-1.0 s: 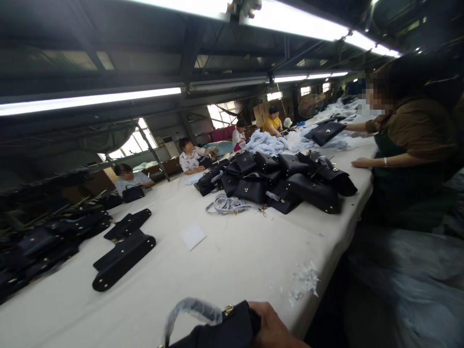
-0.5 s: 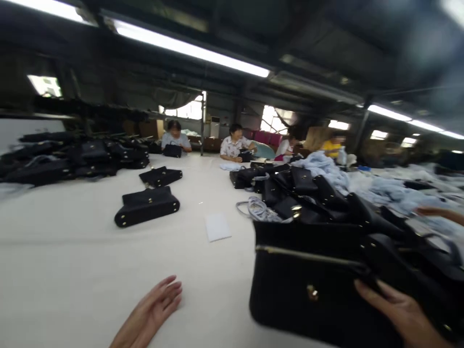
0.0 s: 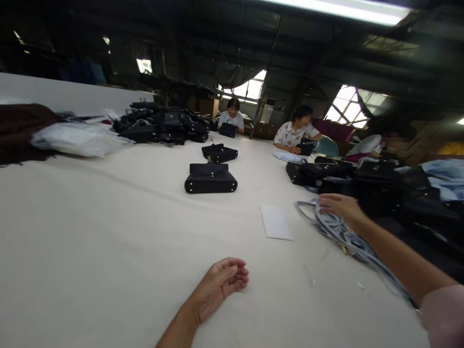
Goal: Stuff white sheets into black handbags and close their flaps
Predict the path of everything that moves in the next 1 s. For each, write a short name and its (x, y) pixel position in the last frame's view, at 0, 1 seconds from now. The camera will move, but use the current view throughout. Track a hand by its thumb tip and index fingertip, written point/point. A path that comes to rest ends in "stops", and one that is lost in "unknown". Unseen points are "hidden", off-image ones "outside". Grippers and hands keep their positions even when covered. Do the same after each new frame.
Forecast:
black handbag with gold clasp: (211, 179) (220, 216)
left hand: (237, 267)/(243, 266) outside
right hand: (300, 202)/(297, 201) (214, 227)/(222, 220)

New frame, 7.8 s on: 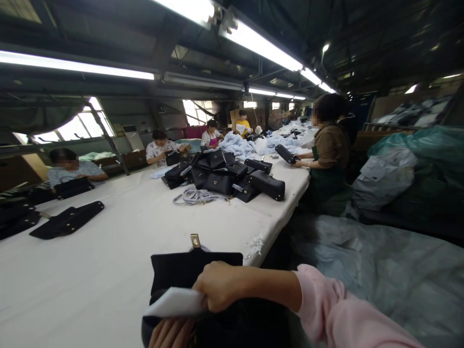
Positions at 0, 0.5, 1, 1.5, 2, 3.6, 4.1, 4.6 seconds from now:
black handbag with gold clasp: hidden hidden (222, 320) (204, 332) (157, 327) (162, 307) (165, 302) (166, 319)
white folded sheet: (176, 304) (172, 310) (187, 309) hidden hidden hidden hidden hidden
right hand: (207, 309)/(204, 305) (193, 317)/(193, 311) (201, 309)/(202, 305) (201, 320)/(204, 321) (167, 314)/(155, 330) (202, 293)/(202, 293) (194, 293)/(192, 292) (200, 278)/(185, 281)

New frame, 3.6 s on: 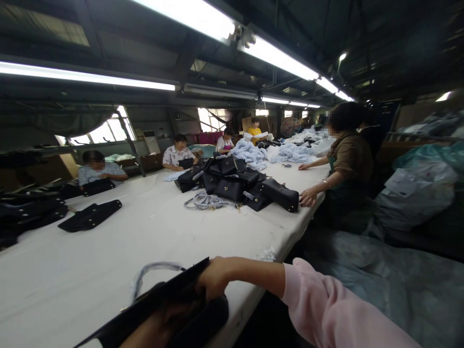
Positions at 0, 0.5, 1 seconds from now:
black handbag with gold clasp: (170, 314) (174, 309) (173, 328)
right hand: (211, 304)/(211, 304) (202, 303)/(201, 302) (209, 287)/(194, 289)

